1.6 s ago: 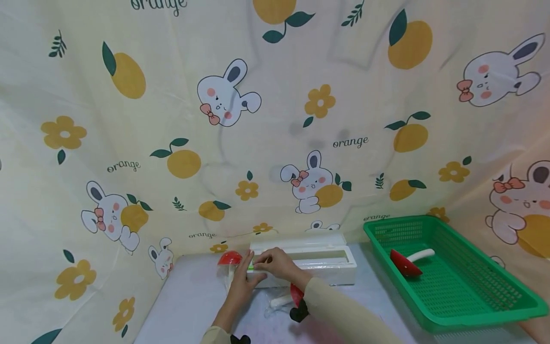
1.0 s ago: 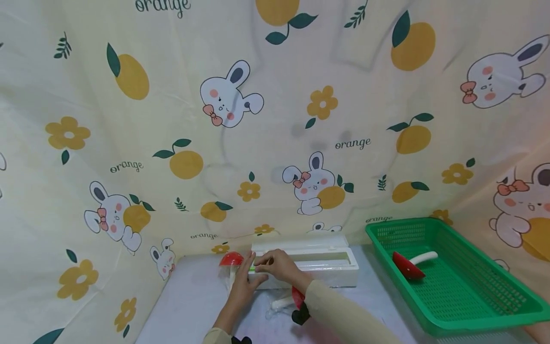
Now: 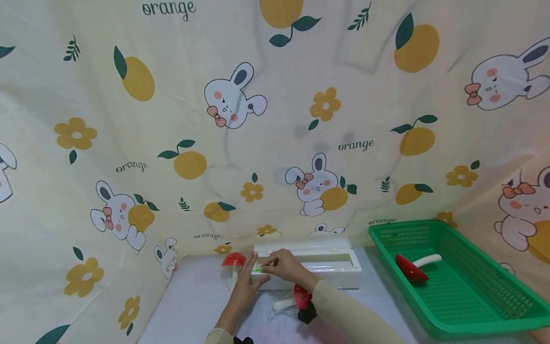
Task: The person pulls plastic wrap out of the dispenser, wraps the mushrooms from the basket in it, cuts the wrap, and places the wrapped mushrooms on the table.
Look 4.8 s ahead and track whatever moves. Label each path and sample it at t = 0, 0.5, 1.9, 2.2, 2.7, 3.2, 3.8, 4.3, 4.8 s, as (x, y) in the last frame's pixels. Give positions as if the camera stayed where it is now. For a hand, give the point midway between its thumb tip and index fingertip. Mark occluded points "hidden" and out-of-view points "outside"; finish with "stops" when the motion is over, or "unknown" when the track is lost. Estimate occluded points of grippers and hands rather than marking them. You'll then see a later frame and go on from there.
small green slide cutter: (259, 268) (269, 267) (339, 266) (349, 267) (352, 267) stops
clear plastic wrap sheet: (287, 297) (287, 297) (287, 297) (287, 297) (287, 297) (287, 297) (307, 296) stops
right hand: (266, 268) (277, 269) (347, 268) (357, 267) (359, 267) (361, 264) (350, 278) (340, 297) (333, 295)

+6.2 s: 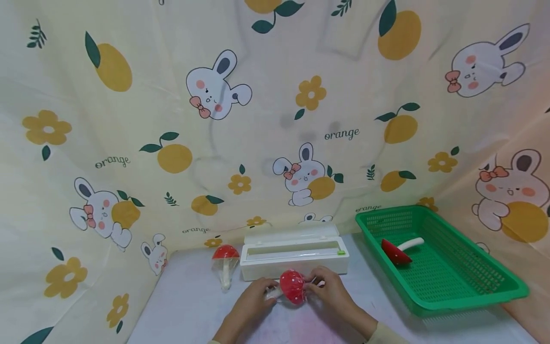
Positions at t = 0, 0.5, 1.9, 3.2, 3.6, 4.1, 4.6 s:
red-capped toy mushroom: (289, 289) (287, 283) (297, 281) stops
left hand: (282, 294) (279, 285) (275, 278) (276, 278) (278, 282) (279, 281) (283, 282)
right hand: (309, 284) (310, 280) (320, 270) (319, 271) stops

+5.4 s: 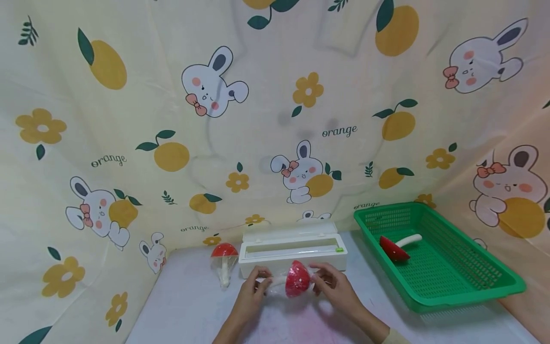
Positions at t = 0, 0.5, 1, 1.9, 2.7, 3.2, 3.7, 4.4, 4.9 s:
red-capped toy mushroom: (293, 279) (294, 280) (295, 279) (290, 284) (273, 280) (238, 258) (211, 256) (195, 259) (189, 262)
clear plastic wrap sheet: (292, 281) (294, 281) (295, 280) (290, 286) (273, 281) (239, 259) (212, 257) (195, 260) (189, 262)
left hand: (276, 276) (283, 281) (282, 279) (280, 287) (267, 289) (236, 270) (211, 267) (194, 271) (189, 273)
right hand: (315, 271) (319, 276) (318, 275) (313, 277) (311, 277) (331, 257) (336, 248) stops

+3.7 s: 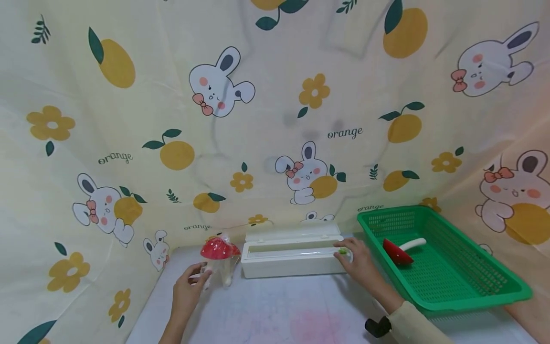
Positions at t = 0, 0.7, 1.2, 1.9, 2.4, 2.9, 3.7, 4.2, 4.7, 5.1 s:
red-capped toy mushroom: (214, 255) (198, 258) (192, 260) (196, 267) (199, 262) (194, 268) stops
clear plastic wrap sheet: (215, 256) (198, 259) (192, 260) (196, 267) (199, 263) (194, 269) stops
left hand: (214, 266) (197, 269) (192, 271) (194, 279) (211, 260) (256, 255) (268, 253) (267, 246) (266, 239) (265, 233)
right hand: (339, 249) (339, 250) (339, 249) (338, 243) (336, 239) (337, 238) (336, 236) (337, 235) (338, 231) (339, 226)

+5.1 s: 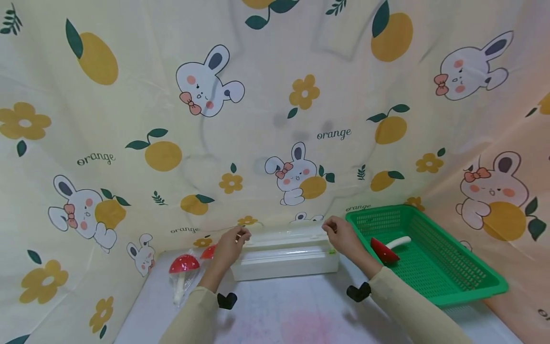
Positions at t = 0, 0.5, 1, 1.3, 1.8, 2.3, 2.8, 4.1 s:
clear plastic wrap sheet: (286, 241) (286, 237) (286, 234) (286, 232) (285, 227) (285, 224) (286, 220) (284, 236)
left hand: (255, 235) (254, 228) (253, 220) (252, 216) (251, 210) (250, 203) (248, 195) (240, 223)
right hand: (328, 227) (328, 218) (329, 212) (330, 208) (331, 201) (332, 193) (332, 185) (339, 221)

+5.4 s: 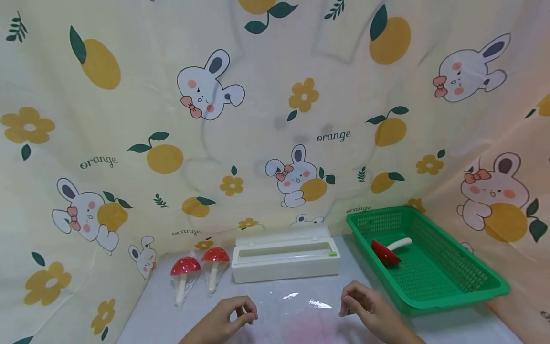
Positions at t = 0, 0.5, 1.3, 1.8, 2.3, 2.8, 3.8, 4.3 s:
clear plastic wrap sheet: (295, 297) (293, 308) stops
left hand: (260, 317) outside (261, 340) (262, 336) stops
right hand: (348, 299) (349, 333) (351, 332) (371, 279) (391, 241) (398, 231) (406, 242) (406, 244)

